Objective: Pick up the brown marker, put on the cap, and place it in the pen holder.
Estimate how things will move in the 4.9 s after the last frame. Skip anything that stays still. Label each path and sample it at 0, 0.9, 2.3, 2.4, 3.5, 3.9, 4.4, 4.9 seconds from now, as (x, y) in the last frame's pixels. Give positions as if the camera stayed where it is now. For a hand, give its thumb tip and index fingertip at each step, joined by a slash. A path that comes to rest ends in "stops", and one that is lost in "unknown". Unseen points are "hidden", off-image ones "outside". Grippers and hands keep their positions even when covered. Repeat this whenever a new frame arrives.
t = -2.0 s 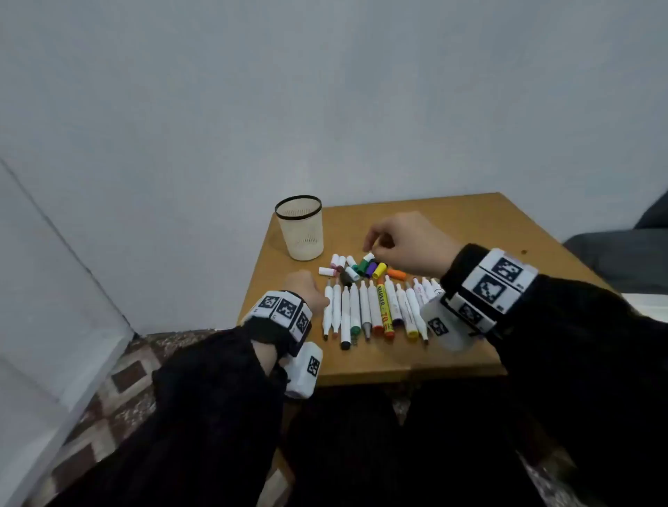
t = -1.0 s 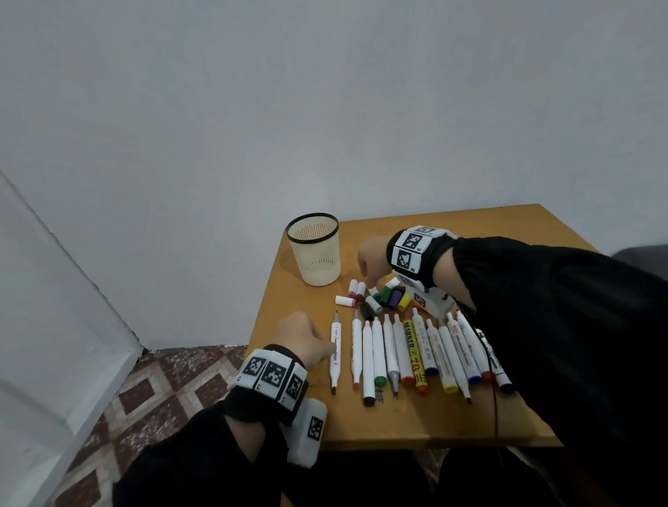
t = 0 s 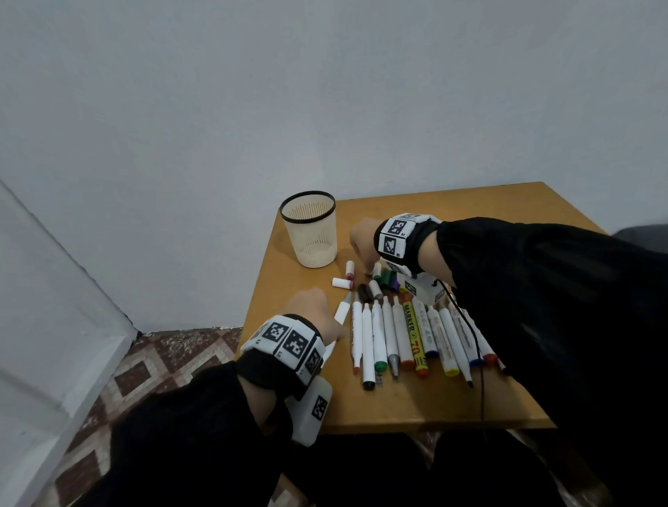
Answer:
white dual-tip brown marker: (339, 319) (344, 257) (390, 328) (391, 335) (323, 322) (299, 309) (292, 302) (285, 302)
white cap with brown end: hidden (406, 196) (432, 276) (432, 290) (288, 287) (260, 279) (247, 278) (223, 286)
white cap with brown end: (392, 265) (392, 265) (392, 265) (392, 265) (392, 265) (392, 265) (396, 249) (392, 296)
left hand: (342, 329)/(325, 321) (344, 266)/(346, 247) (398, 320)/(399, 295) (398, 332)/(393, 302) (324, 315)/(304, 285) (301, 304)/(287, 287) (289, 297)/(277, 285) (273, 290)/(265, 284)
right hand: (365, 270)/(367, 254) (401, 190)/(385, 182) (420, 272)/(437, 264) (418, 286)/(441, 281) (406, 237)/(391, 245) (399, 256)/(385, 257) (397, 251)/(402, 245) (399, 306)/(375, 289)

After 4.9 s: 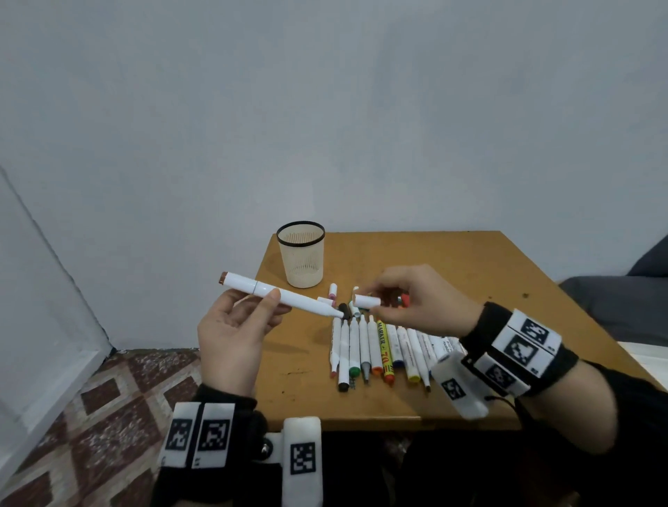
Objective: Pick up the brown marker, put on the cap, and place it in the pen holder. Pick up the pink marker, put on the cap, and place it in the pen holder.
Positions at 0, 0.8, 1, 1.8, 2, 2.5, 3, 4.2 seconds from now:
white dual-tip brown marker: (284, 297) (311, 291) (317, 290) (328, 277) (332, 256) (300, 187) (290, 217) (297, 232)
white cap with brown end: (237, 281) (254, 275) (262, 274) (272, 263) (290, 226) (296, 164) (283, 200) hidden
white cap with brown end: (366, 302) (372, 306) (380, 306) (391, 292) (378, 289) (307, 213) hidden hidden
white dual-tip pink marker: (335, 346) (335, 346) (335, 346) (335, 346) (335, 346) (335, 346) (335, 346) (353, 292)
left hand: (275, 289)/(268, 284) (307, 289)/(308, 280) (309, 286)/(315, 279) (320, 277)/(324, 272) (329, 251)/(330, 247) (309, 186)/(307, 178) (296, 218)/(292, 207) (317, 239)/(315, 212)
right hand: (371, 311)/(353, 296) (368, 309)/(348, 298) (374, 303)/(352, 294) (383, 290)/(372, 282) (371, 291)/(362, 280) (348, 307)/(334, 309) (338, 331)/(325, 332) (370, 287)/(354, 282)

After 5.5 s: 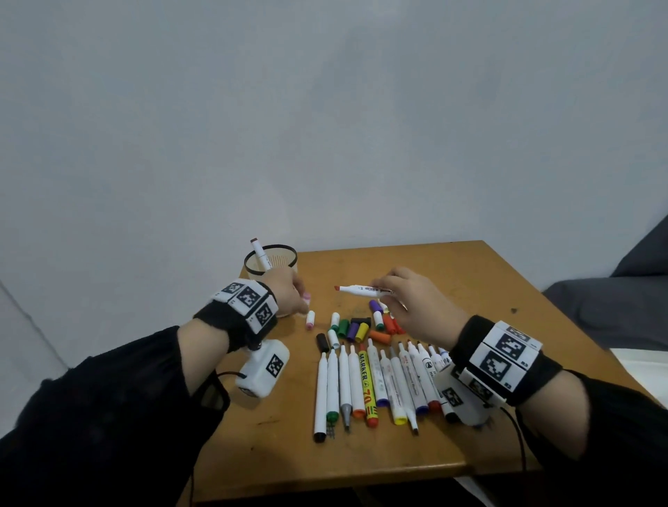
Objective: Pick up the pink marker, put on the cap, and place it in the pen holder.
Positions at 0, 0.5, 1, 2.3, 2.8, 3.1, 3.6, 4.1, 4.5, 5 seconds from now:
white dual-tip pink marker: (365, 291) (364, 304) (358, 316) (239, 308) (240, 312) (266, 321) (307, 322) (341, 320) (324, 287) (262, 254)
white cap with pink end: (306, 298) (318, 295) (330, 313) (213, 340) (212, 345) (233, 353) (266, 352) (301, 361) (272, 298) hidden
white cap with pink end: (310, 319) (310, 319) (310, 319) (310, 319) (305, 280) (328, 243) (359, 268) (377, 266) (372, 268) (285, 256)
left hand: (308, 308)/(307, 296) (319, 300)/(324, 287) (339, 313)/(348, 297) (236, 323)/(232, 316) (235, 328)/(233, 320) (258, 335)/(256, 326) (293, 334)/(290, 322) (320, 338)/(315, 323) (292, 294)/(291, 275) (247, 247)/(246, 255)
right hand: (380, 293)/(365, 280) (365, 304)/(349, 286) (374, 309)/(357, 299) (314, 321)/(301, 315) (304, 283)/(298, 282) (329, 246)/(318, 230) (356, 269)/(354, 253) (368, 273)/(375, 253) (377, 271)/(381, 256) (337, 368)/(320, 368)

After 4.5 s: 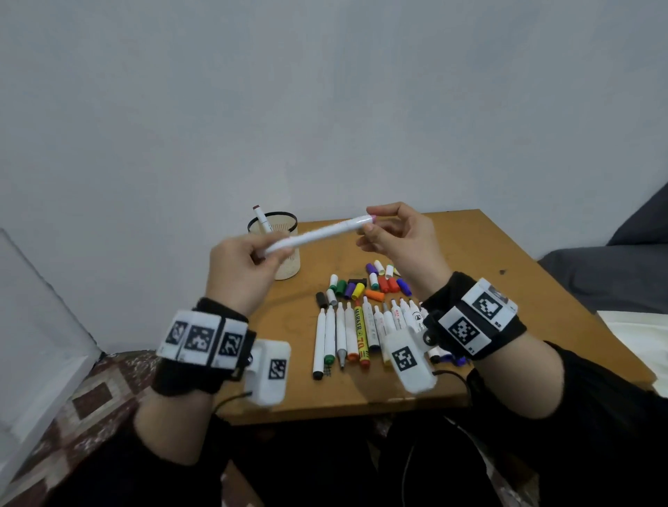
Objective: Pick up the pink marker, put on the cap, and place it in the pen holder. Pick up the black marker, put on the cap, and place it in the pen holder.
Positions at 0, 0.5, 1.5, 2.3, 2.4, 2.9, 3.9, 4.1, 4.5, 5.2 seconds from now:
white dual-tip pink marker: (316, 234) (262, 212) hidden (262, 226) (262, 226) (262, 226) hidden hidden hidden hidden
white cap with pink end: (271, 249) hidden hidden (257, 225) stops
white cap with pink end: (361, 222) (284, 217) hidden hidden hidden hidden hidden hidden hidden hidden
white marker with black end: (319, 344) (319, 344) (309, 322) (374, 248) (375, 248) (384, 234) (381, 224) (369, 228) (358, 230) (347, 236)
black marker cap: (322, 299) (322, 299) (322, 299) (322, 299) (320, 300) (319, 265) (328, 246) (311, 246) (303, 239) (297, 249)
left hand: (289, 246)/(288, 230) (249, 209)/(249, 217) (272, 223)/(277, 209) (315, 298)/(328, 299) (318, 301)/(327, 301) (320, 271)/(324, 262) (336, 249)/(340, 237) (340, 245)/(345, 231) (339, 235)/(338, 230) (330, 241)/(326, 248)
right hand: (367, 226)/(370, 212) (332, 316)/(317, 317) (317, 355)/(303, 358) (383, 223)/(384, 213) (385, 223)/(385, 214) (415, 212)/(415, 209) (416, 205)/(422, 198) (401, 212)/(409, 204) (388, 219)/(397, 212) (371, 225)/(368, 221)

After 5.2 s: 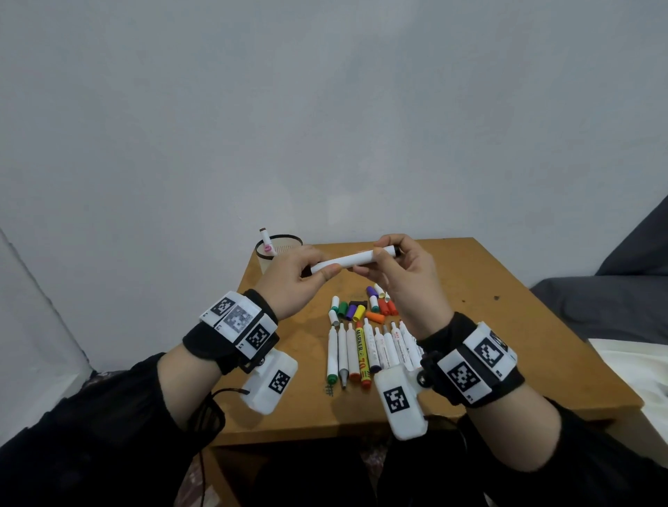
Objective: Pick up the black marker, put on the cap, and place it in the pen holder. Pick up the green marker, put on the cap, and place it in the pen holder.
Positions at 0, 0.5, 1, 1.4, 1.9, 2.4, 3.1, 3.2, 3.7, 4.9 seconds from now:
white marker with black end: (353, 259) (287, 228) (277, 244) (277, 248) hidden hidden hidden hidden hidden hidden
black marker cap: (306, 271) (252, 231) (261, 236) (266, 239) (270, 245) (274, 250) stops
green whiteboard marker: (333, 355) (333, 355) (333, 355) (328, 360) (318, 352) (369, 267) (405, 262) (406, 262) (408, 268) (414, 265)
green marker cap: (342, 308) (342, 308) (342, 308) (342, 308) (342, 308) (342, 308) (342, 308) (342, 308) (344, 307) (346, 291)
left hand: (338, 264)/(334, 270) (270, 230)/(273, 220) (263, 238)/(265, 231) (278, 246)/(274, 231) (273, 241)/(279, 238) (327, 295)/(333, 292) (335, 315)/(341, 315) (338, 316)/(342, 315) (343, 309)/(343, 300) (351, 297)/(350, 286)
right hand: (376, 250)/(374, 246) (351, 278)/(336, 275) (337, 340)/(321, 346) (330, 349)/(318, 355) (322, 335)/(307, 341) (375, 276)/(361, 261) (406, 261)/(405, 255) (406, 262)/(405, 255) (408, 266)/(409, 260) (413, 266)/(420, 256)

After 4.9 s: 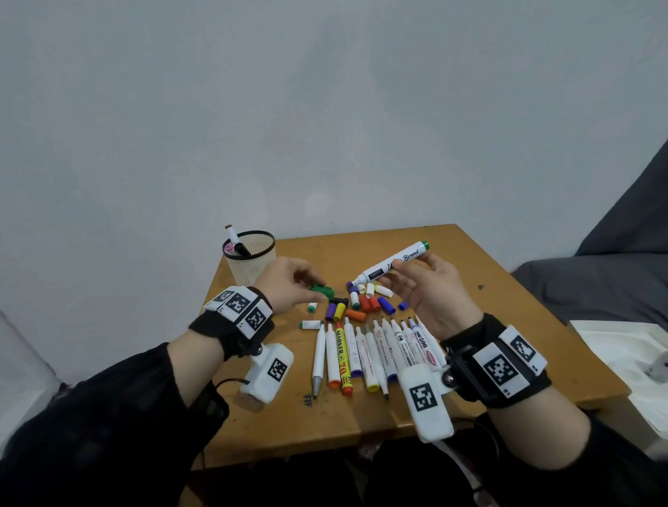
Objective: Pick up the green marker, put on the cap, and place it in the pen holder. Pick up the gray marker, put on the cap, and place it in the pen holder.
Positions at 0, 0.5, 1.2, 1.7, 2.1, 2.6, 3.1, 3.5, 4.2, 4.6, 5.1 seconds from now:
green whiteboard marker: (392, 262) (375, 265) (362, 277) (343, 250) (235, 227) (240, 242) hidden hidden hidden hidden hidden
green marker cap: (323, 292) (324, 281) (306, 288) (288, 263) (206, 222) (223, 229) (236, 239) (246, 248) stops
white marker with gray neck: (318, 361) (318, 361) (318, 361) (318, 361) (318, 361) (318, 361) (309, 377) (297, 353) (353, 274) (372, 278) (386, 275)
white cap with green end: (310, 325) (310, 325) (310, 325) (310, 325) (310, 325) (310, 325) (310, 325) (310, 325) (310, 325) (309, 322) (314, 304)
left hand: (327, 298)/(325, 286) (330, 293)/(322, 276) (318, 294)/(325, 277) (302, 269)/(306, 252) (216, 223)/(217, 212) (222, 230)/(231, 223) (235, 236)/(249, 234) (242, 236)/(255, 230) (307, 328)/(312, 314) (310, 324)/(306, 316) (320, 309)/(316, 300)
right hand: (392, 262)/(399, 251) (378, 264)/(394, 237) (358, 276)/(387, 257) (348, 250)/(364, 229) (331, 294)/(315, 294) (319, 356)/(305, 358) (311, 367)/(302, 367) (304, 343)/(286, 345) (356, 266)/(353, 254) (375, 271)/(373, 259) (401, 265)/(406, 252)

